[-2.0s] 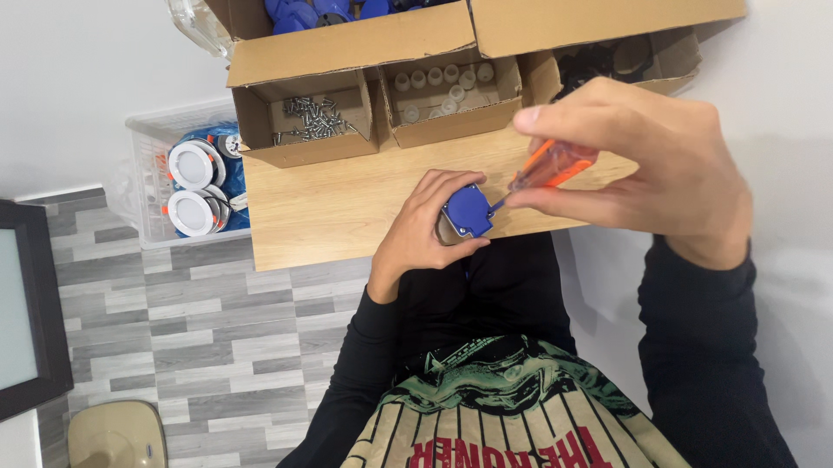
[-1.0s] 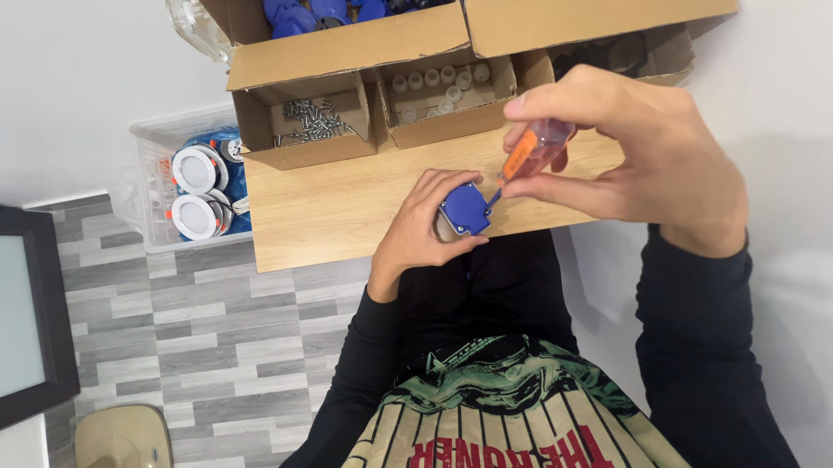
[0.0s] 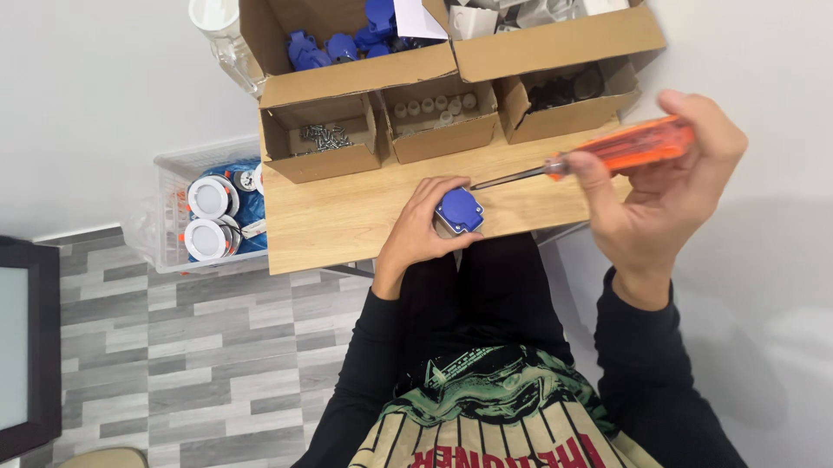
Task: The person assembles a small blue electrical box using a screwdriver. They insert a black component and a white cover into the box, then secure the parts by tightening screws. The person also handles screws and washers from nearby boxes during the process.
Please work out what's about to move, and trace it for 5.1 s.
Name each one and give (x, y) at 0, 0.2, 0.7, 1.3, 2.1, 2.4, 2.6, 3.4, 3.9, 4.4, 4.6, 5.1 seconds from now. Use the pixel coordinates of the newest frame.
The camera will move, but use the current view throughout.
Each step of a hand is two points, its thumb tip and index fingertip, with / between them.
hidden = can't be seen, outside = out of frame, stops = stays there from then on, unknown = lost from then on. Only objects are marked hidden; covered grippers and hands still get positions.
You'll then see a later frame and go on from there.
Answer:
orange-handled screwdriver: (562, 166) (582, 162) (563, 162) (530, 171) (528, 173) (525, 174) (526, 174) (523, 174) (520, 177) (514, 178) stops
assembled blue and white socket box: (458, 212) (459, 213) (461, 210) (459, 201) (454, 193) (456, 187) (453, 186) (457, 182) (442, 178) (408, 211) (381, 223) (208, 218)
left hand: (482, 238)/(469, 182) (487, 249)/(464, 178) (479, 239)/(451, 181) (477, 230)/(454, 168) (472, 220)/(444, 171) (474, 216)/(436, 167) (471, 214)/(439, 158) (472, 214)/(438, 160) (463, 205)/(429, 145) (370, 197)/(422, 187) (353, 213)/(392, 200) (236, 220)/(185, 211)
right hand: (576, 150)/(670, 101) (614, 146)/(670, 127) (596, 151)/(626, 140) (544, 178)/(565, 157) (542, 181)/(561, 158) (544, 180)/(561, 157) (544, 179)/(561, 156) (540, 182)/(557, 159) (538, 180)/(553, 157) (530, 181)/(545, 160) stops

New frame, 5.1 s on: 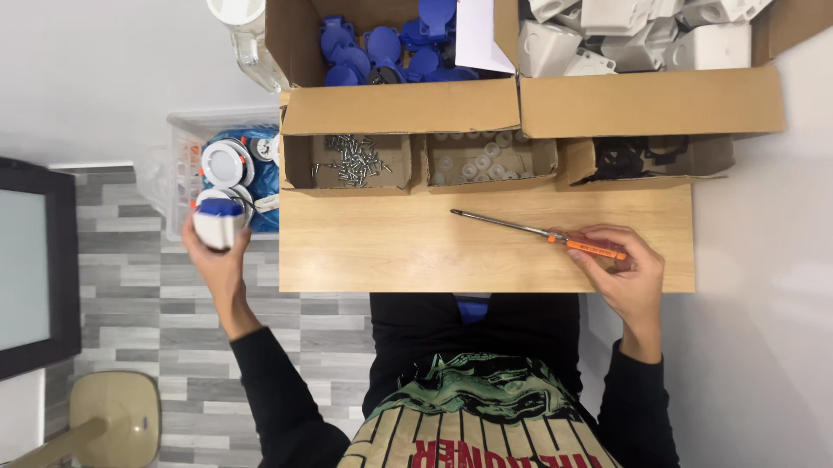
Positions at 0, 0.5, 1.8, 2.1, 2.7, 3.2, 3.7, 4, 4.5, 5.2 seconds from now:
orange-handled screwdriver: (551, 235) (551, 235) (547, 216) stops
assembled blue and white socket box: (219, 222) (277, 204) hidden hidden hidden hidden hidden hidden hidden hidden
blue socket cover with black insert: (437, 14) (437, 14) (439, 17) (417, 6) (466, 260) (494, 273) (500, 269) (502, 267) (499, 262) (496, 253)
black rubber gasket: hidden hidden hidden hidden hidden hidden hidden (623, 141) (629, 160) (515, 244)
left hand: (248, 227)/(195, 213) (297, 208)/(266, 191) (431, 31)/outside (426, 42)/outside (472, 294)/(469, 242) (494, 302)/(481, 267) (499, 296)/(487, 266) (501, 294)/(490, 262) (496, 289)/(491, 249) (503, 279)/(507, 269)
right hand: (568, 251)/(589, 234) (561, 255)/(579, 241) (576, 240)/(579, 228) (573, 242)/(585, 227) (637, 181)/(634, 172) (604, 133)/(604, 122) (616, 147)/(635, 122) (639, 142)/(619, 142) (654, 155)/(647, 154) (543, 255)/(543, 243)

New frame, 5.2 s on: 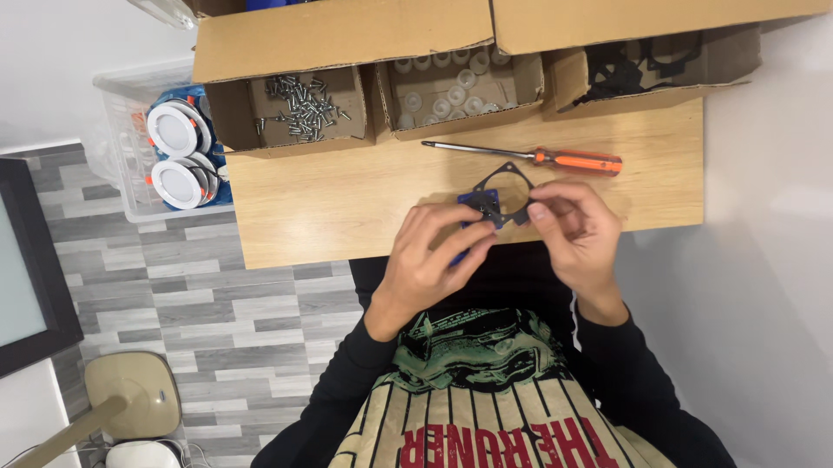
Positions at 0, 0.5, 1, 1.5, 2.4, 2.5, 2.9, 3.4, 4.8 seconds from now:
black rubber gasket: (502, 194) (490, 209) (485, 209) (481, 208) (482, 207) (482, 208) (482, 211) (483, 214) (473, 216)
left hand: (490, 237)/(493, 226) (478, 224)/(487, 225) (469, 221)/(480, 221) (468, 220)/(477, 221) (467, 222)/(472, 223) (465, 223)/(469, 225) (459, 224)/(471, 228) (476, 243)/(470, 234) (485, 239)/(473, 191)
right hand: (535, 204)/(534, 190) (511, 222)/(511, 208) (503, 214)/(496, 211) (499, 210)/(495, 208) (496, 214)/(495, 215) (497, 216)/(496, 217) (498, 219)/(496, 221) (500, 226)/(497, 223) (525, 148)/(521, 127)

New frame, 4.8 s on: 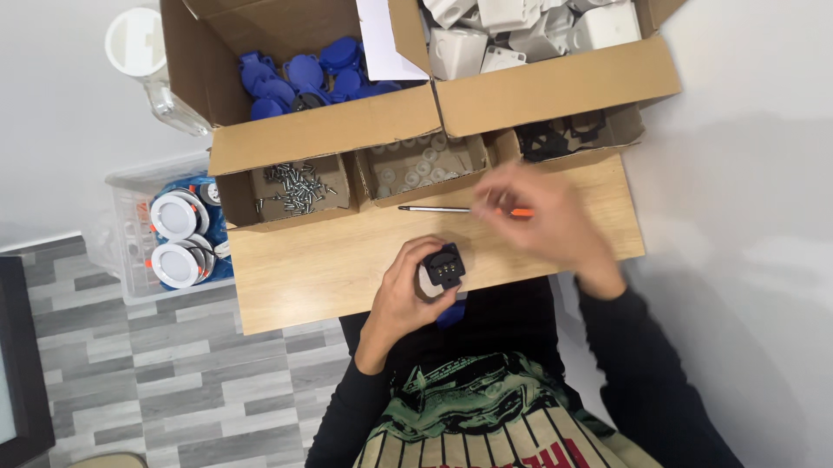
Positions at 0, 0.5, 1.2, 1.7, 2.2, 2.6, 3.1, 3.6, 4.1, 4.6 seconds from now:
blue socket cover with black insert: (444, 266) (439, 265) (434, 262) (406, 255) (388, 245) (437, 258) (467, 263) stops
black rubber gasket: (445, 266) (440, 265) (437, 262) (406, 255) (391, 243) (452, 257) hidden hidden hidden hidden
white plastic housing: hidden hidden (637, 31) (523, 224) (462, 263) (465, 264) (474, 265) (473, 266) (472, 266) (460, 268)
left hand: (459, 286)/(442, 245) (455, 286)/(434, 244) (452, 284)/(426, 241) (429, 281)/(392, 226) (400, 267)/(370, 219) (445, 278)/(430, 237) (472, 284)/(473, 256) (472, 285)/(473, 258) (470, 288)/(474, 259) (470, 280)/(462, 245)

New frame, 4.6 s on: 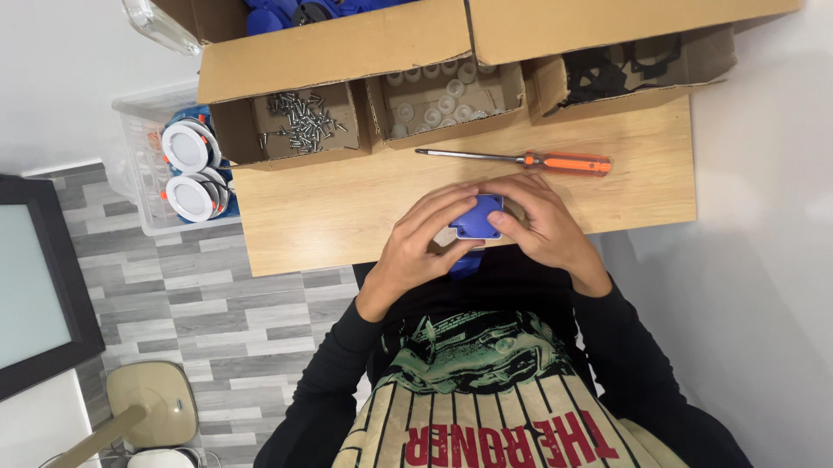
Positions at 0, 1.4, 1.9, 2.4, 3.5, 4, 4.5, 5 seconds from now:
white translucent grommet: hidden hidden hidden hidden hidden (496, 107) (561, 184) (517, 224)
left hand: (487, 237)/(481, 197) (484, 232)/(470, 194) (479, 234)/(467, 196) (464, 230)/(463, 199) (479, 266)/(479, 210) (477, 252)/(480, 210) (490, 257)/(481, 207) (488, 249)/(488, 203)
right hand: (488, 214)/(476, 187) (474, 234)/(473, 194) (472, 231)/(473, 195) (472, 230)/(471, 194) (395, 104)/(437, 121) (486, 153)/(492, 105) (554, 188)/(561, 166) (518, 232)/(520, 209)

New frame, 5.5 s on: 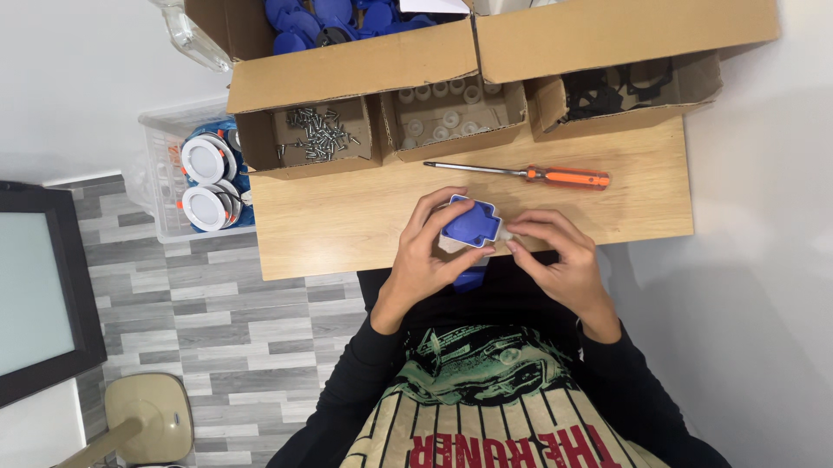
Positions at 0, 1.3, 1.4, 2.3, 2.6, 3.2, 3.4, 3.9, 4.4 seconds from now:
orange-handled screwdriver: (530, 173) (530, 173) (530, 173) (530, 173) (525, 183) (514, 184) (455, 152) (352, 132) (352, 136)
blue socket cover with black insert: (471, 224) (488, 243) (483, 242) (485, 236) (484, 230) stops
left hand: (491, 248)/(471, 199) (498, 251)/(494, 233) (497, 254)/(489, 230) (502, 251)/(486, 221) (502, 250)/(484, 209) stops
right hand: (508, 240)/(509, 225) (525, 230)/(519, 228) (520, 238)/(517, 227) (531, 216)/(533, 212) (559, 199)/(569, 178) (593, 197)/(608, 183) (534, 169)/(540, 149) (390, 145)/(385, 127) (403, 149)/(399, 128)

